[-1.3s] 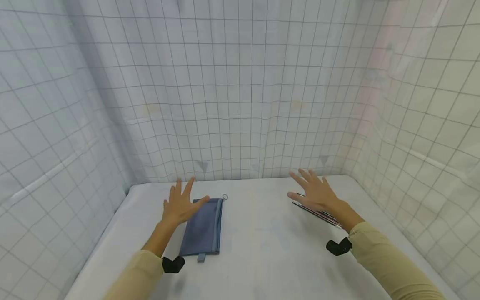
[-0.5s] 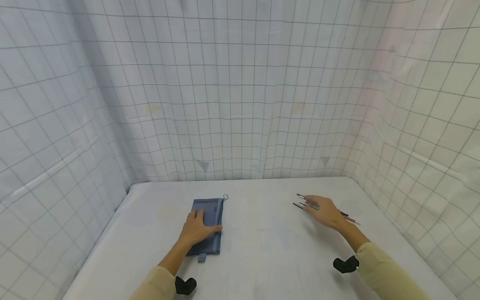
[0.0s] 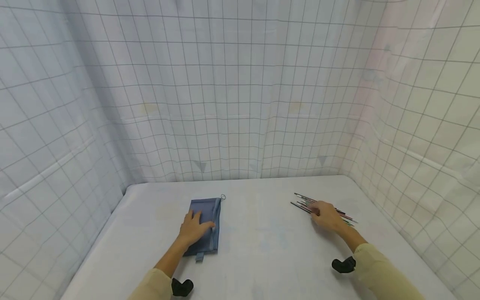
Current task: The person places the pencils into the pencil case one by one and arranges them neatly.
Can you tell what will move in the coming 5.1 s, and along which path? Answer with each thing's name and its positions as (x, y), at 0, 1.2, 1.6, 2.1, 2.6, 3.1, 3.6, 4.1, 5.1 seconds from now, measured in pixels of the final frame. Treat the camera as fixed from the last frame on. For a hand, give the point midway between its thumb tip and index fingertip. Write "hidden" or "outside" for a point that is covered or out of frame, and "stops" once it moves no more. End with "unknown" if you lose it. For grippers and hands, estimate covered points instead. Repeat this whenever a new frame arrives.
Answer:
thin black paintbrush: (313, 214) (311, 210) (307, 208) (295, 207) (280, 210) (260, 211) (244, 215) (231, 219) (216, 223)
right hand: (302, 211) (301, 209) (297, 207) (285, 203) (269, 205) (249, 205) (234, 208) (222, 213) (209, 215)

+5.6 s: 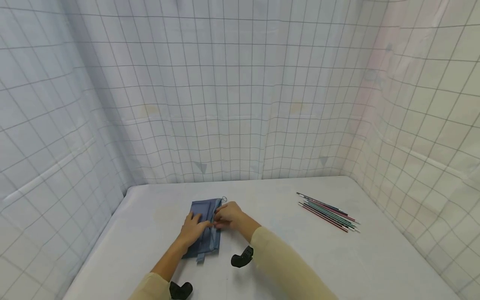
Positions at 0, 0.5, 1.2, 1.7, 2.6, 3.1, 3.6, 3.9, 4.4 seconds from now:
right hand: (207, 215) (211, 213) (227, 206) (242, 203) (273, 200) (290, 200) (304, 205) (310, 210) (310, 216)

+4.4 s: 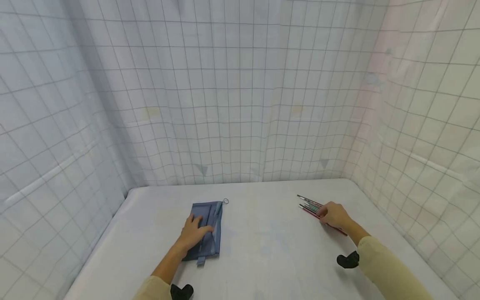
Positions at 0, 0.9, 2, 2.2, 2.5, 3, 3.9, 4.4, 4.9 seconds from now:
thin red paintbrushes: (323, 221) (321, 216) (301, 213) (295, 214) (288, 213) (274, 216) (246, 221) (235, 224) (221, 227)
right hand: (311, 218) (308, 214) (287, 209) (283, 208) (276, 208) (263, 208) (235, 215) (226, 217) (211, 221)

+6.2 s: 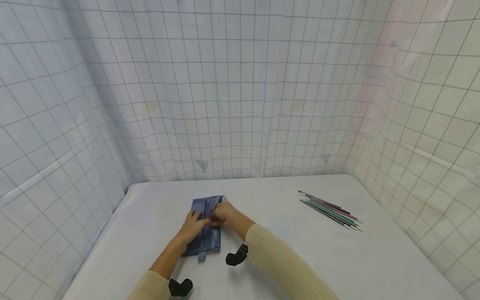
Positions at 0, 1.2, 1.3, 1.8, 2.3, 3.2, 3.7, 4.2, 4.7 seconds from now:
right hand: (205, 215) (216, 205) (218, 204) (228, 201) (244, 197) (269, 195) (280, 194) (299, 198) (308, 205)

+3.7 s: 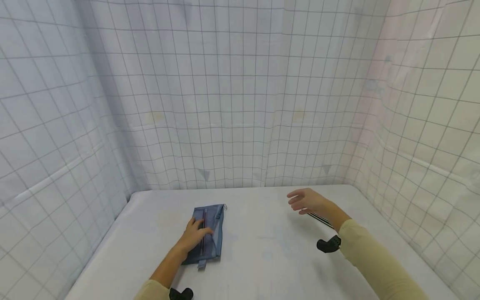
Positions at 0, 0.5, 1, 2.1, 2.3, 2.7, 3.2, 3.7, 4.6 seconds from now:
thin dark green paintbrushes: (325, 223) (325, 223) (325, 223) (326, 224) (326, 224) (325, 224) (323, 221) (315, 217) (295, 218)
right hand: (281, 201) (299, 206) (309, 213) (313, 220) (313, 222) (312, 223) (311, 219) (303, 215) (283, 211)

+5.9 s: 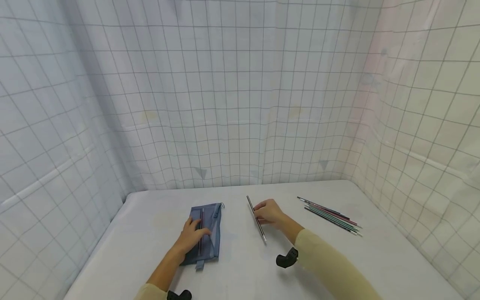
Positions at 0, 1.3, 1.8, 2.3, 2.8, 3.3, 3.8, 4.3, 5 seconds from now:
thin dark green paintbrushes: (257, 220) (224, 229) (215, 229) (207, 230) (201, 231) stops
right hand: (246, 213) (214, 222) (207, 221) (205, 217) (209, 214) (213, 211) (222, 208) (232, 204) (253, 204)

